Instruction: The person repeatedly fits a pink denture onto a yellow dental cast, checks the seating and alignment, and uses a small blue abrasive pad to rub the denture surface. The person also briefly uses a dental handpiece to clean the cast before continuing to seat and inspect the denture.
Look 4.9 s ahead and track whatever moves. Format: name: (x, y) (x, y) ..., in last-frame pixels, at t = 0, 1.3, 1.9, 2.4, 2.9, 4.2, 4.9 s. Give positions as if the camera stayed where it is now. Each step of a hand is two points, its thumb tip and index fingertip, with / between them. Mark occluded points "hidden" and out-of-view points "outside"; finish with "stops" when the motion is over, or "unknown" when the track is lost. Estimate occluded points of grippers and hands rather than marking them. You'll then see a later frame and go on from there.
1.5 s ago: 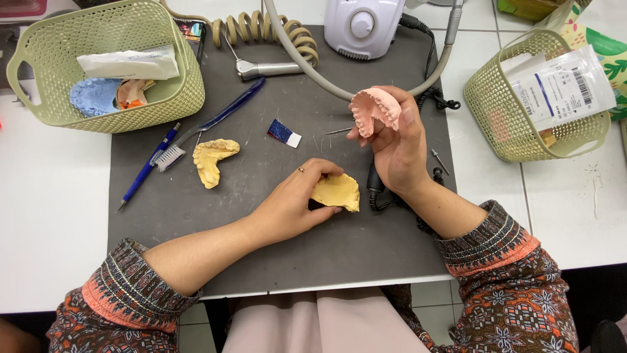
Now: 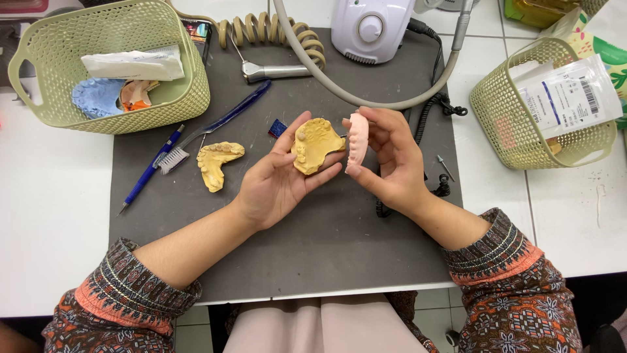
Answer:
pink denture model: (358, 141) (341, 158) (344, 158) (344, 159) (345, 159) (347, 154) (372, 142)
left hand: (293, 154)/(310, 112) (326, 176)/(316, 120) (329, 180)/(315, 121) (327, 179)/(315, 122) (329, 180)/(316, 123) (318, 169)/(313, 119) (317, 166)/(307, 118)
right hand: (349, 169)/(363, 112) (332, 189)/(352, 135) (335, 192)/(354, 137) (335, 193)/(351, 136) (336, 194)/(351, 136) (338, 185)/(356, 126) (393, 153)/(366, 118)

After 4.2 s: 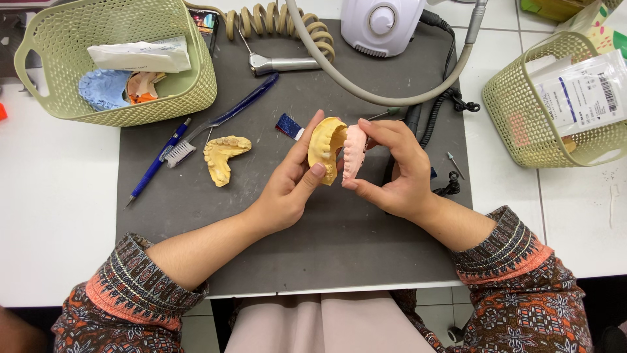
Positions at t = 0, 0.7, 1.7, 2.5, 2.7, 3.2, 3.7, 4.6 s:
pink denture model: (354, 152) (380, 140) (348, 152) (352, 148) (349, 147) (352, 154) stops
left hand: (324, 167)/(319, 115) (322, 163)/(313, 113) (330, 173)/(323, 122) (330, 172)/(322, 122) (329, 171)/(322, 121) (329, 172)/(317, 118) (333, 177)/(319, 120) (332, 177)/(319, 120)
right hand: (344, 184)/(364, 123) (402, 152)/(373, 114) (340, 186)/(360, 129) (342, 179)/(363, 129) (342, 179)/(363, 128) (344, 182)/(365, 126) (340, 189)/(361, 132) (338, 188)/(360, 132)

